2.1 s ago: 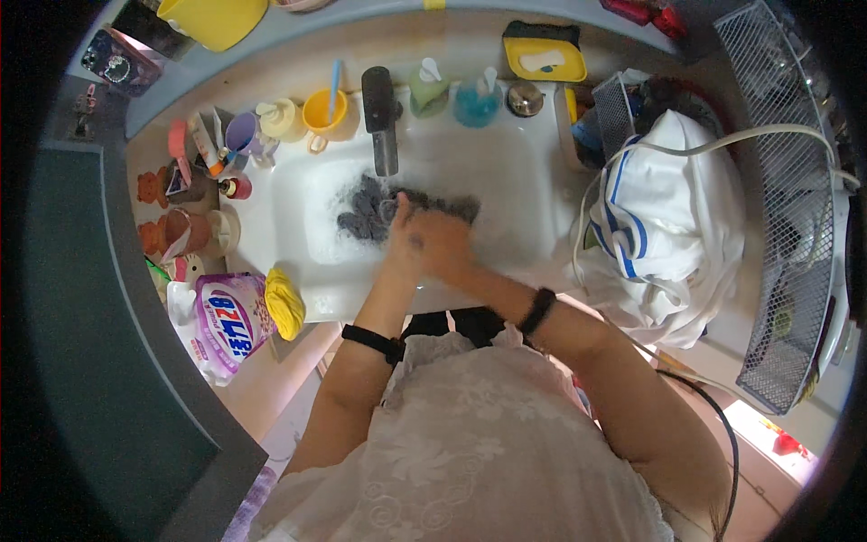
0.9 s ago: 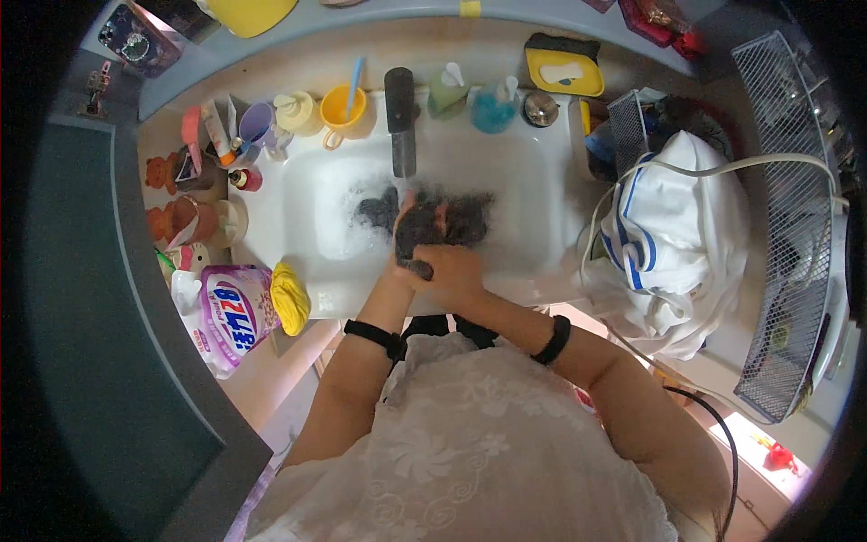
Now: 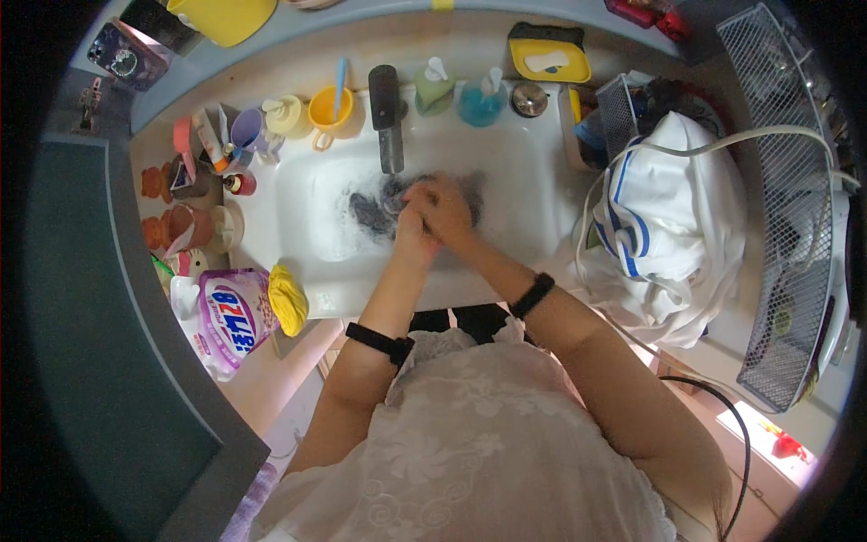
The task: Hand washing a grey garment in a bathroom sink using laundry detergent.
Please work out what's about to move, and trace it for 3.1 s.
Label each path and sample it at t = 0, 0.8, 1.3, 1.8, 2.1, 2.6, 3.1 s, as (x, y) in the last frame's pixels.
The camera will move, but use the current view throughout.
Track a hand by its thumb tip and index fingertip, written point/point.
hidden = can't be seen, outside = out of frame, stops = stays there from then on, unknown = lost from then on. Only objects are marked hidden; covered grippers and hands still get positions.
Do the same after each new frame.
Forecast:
dark grey garment: (409, 206) (431, 202) (435, 206) (449, 201) (453, 202) (455, 207) (445, 203)
left hand: (425, 196)/(437, 186) (415, 201)/(432, 200) (471, 220)/(474, 220) (418, 182)/(442, 178) (435, 190)/(456, 185) (420, 178)/(443, 183) (412, 196)/(424, 193)
right hand: (419, 199)/(425, 178) (422, 203)/(425, 207) (464, 194)/(465, 184) (423, 204)/(428, 207) (441, 186)/(450, 186) (409, 229)/(418, 227) (425, 194)/(432, 195)

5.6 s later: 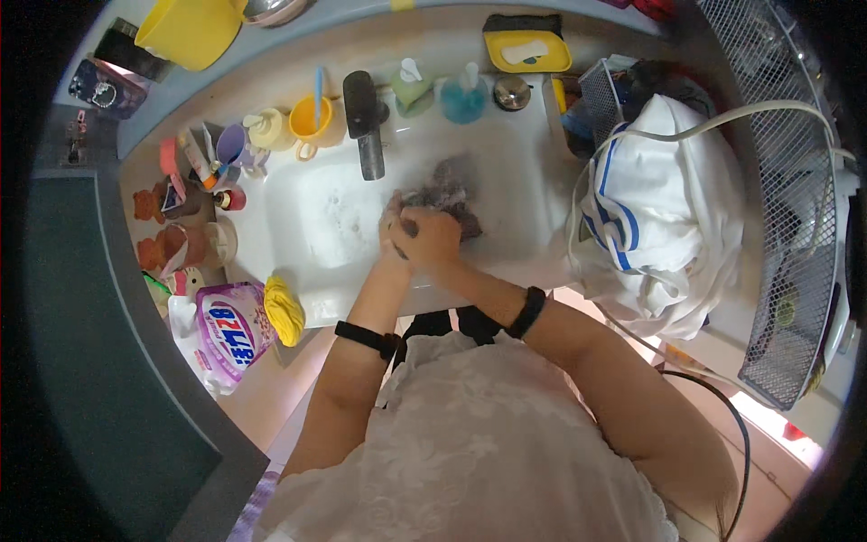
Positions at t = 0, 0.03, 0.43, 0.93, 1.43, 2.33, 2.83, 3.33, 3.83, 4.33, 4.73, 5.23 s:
dark grey garment: (439, 203) (432, 204) (445, 213) (442, 214) (454, 199) (434, 206) (418, 222) (440, 199) stops
left hand: (415, 197)/(431, 190) (412, 203)/(425, 195) (413, 194)/(430, 189) (408, 194)/(435, 190) (420, 196)/(438, 194) (329, 251)/(342, 249) (348, 223)/(378, 215) (400, 200)/(416, 198) (394, 188)/(440, 186) (433, 206)/(461, 199) (410, 196)/(433, 195) (437, 185)/(461, 179)
right hand: (405, 207)/(416, 207) (396, 219)/(407, 217) (449, 172)/(460, 163) (414, 257)/(418, 230) (431, 192)/(442, 190) (402, 230)/(384, 213) (368, 277)/(370, 268) (403, 217)/(410, 213) (441, 202)/(442, 192) (452, 202)/(457, 202) (425, 192)/(430, 197) (451, 185)/(455, 184)

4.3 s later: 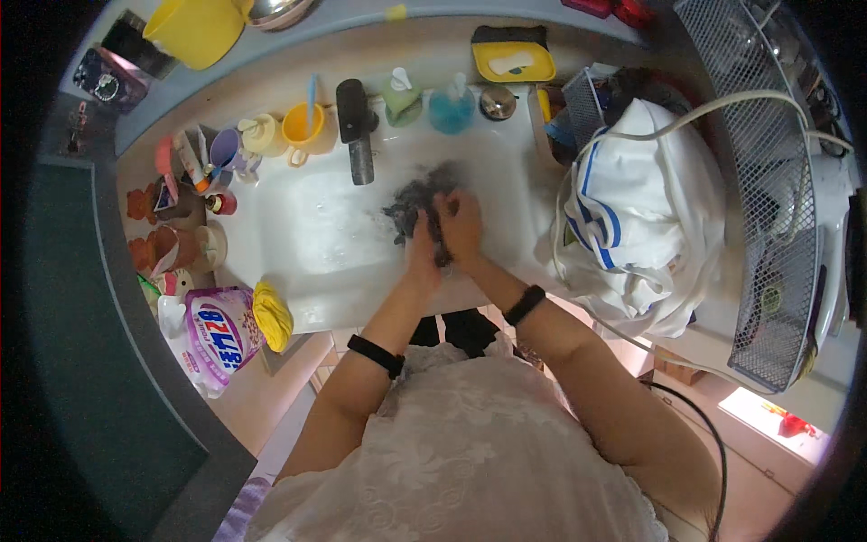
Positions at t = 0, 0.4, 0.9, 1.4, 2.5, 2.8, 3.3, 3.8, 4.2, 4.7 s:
dark grey garment: (428, 210) (421, 204) (424, 205) (429, 208) (421, 211) (433, 214) (436, 220) (410, 214) (420, 213) (433, 207)
left hand: (418, 214)/(446, 208) (396, 205)/(418, 204) (422, 194)/(445, 188) (416, 209)/(433, 205) (420, 206)/(443, 198) (418, 209)/(442, 206) (427, 208)/(435, 208) (416, 230)/(431, 220) (397, 215)/(419, 214) (428, 211)/(439, 211)
right hand: (437, 210)/(442, 210) (410, 200)/(415, 205) (435, 193)/(439, 192) (427, 205)/(434, 205) (424, 198)/(433, 197) (427, 217)/(436, 217) (444, 203)/(453, 197) (427, 211)/(433, 195) (401, 232)/(410, 229) (431, 204)/(441, 213)

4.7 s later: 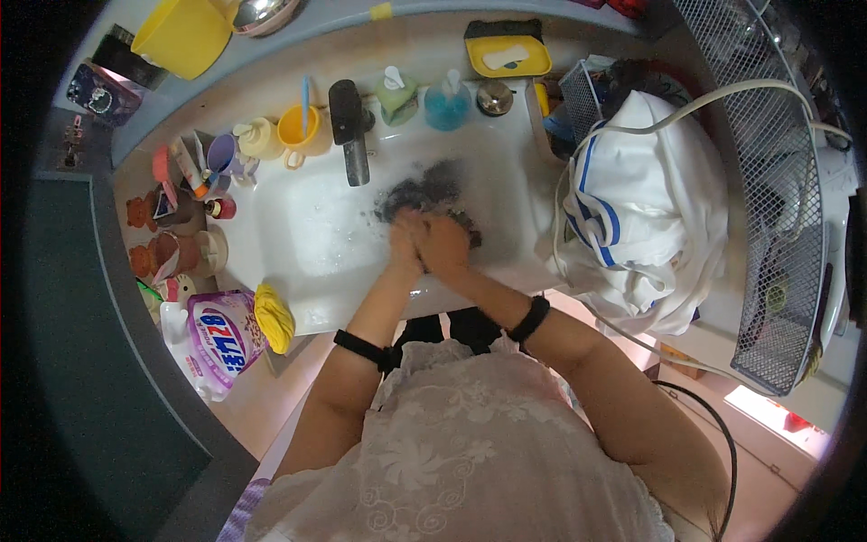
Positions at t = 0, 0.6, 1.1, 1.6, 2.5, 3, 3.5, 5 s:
left hand: (426, 211)/(437, 209) (410, 214)/(437, 214) (420, 209)/(438, 207) (408, 207)/(427, 205) (402, 204)/(432, 201) (420, 203)/(435, 203) (461, 238)/(445, 232) (392, 207)/(425, 203)
right hand: (429, 203)/(439, 212) (416, 225)/(422, 227) (433, 195)/(437, 207) (429, 191)/(432, 199) (411, 218)/(421, 221) (431, 197)/(434, 209) (435, 203)/(433, 210) (391, 270)/(400, 264)

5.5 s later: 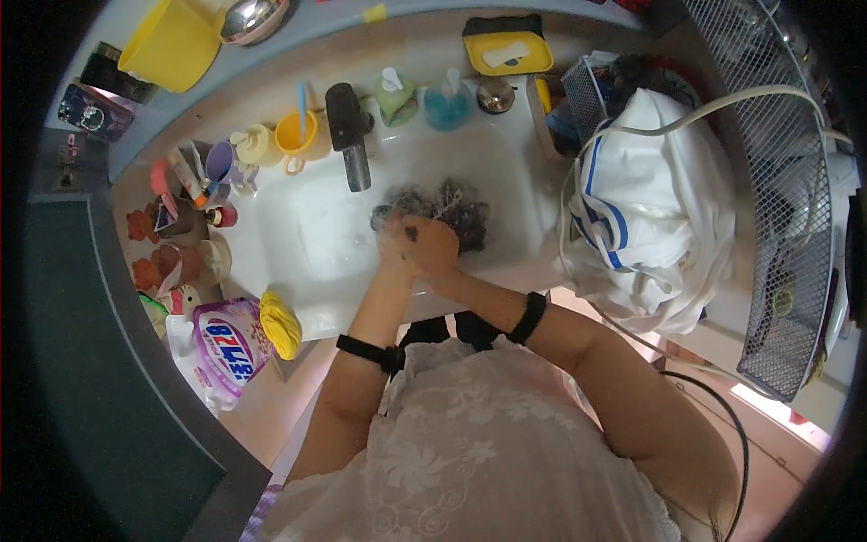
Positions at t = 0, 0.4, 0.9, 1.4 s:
left hand: (407, 210)/(423, 205) (421, 205)/(438, 201) (415, 222)/(426, 215) (399, 218)/(404, 208)
right hand: (397, 227)/(407, 226) (428, 188)/(439, 187) (408, 229)/(420, 218) (400, 233)/(408, 206)

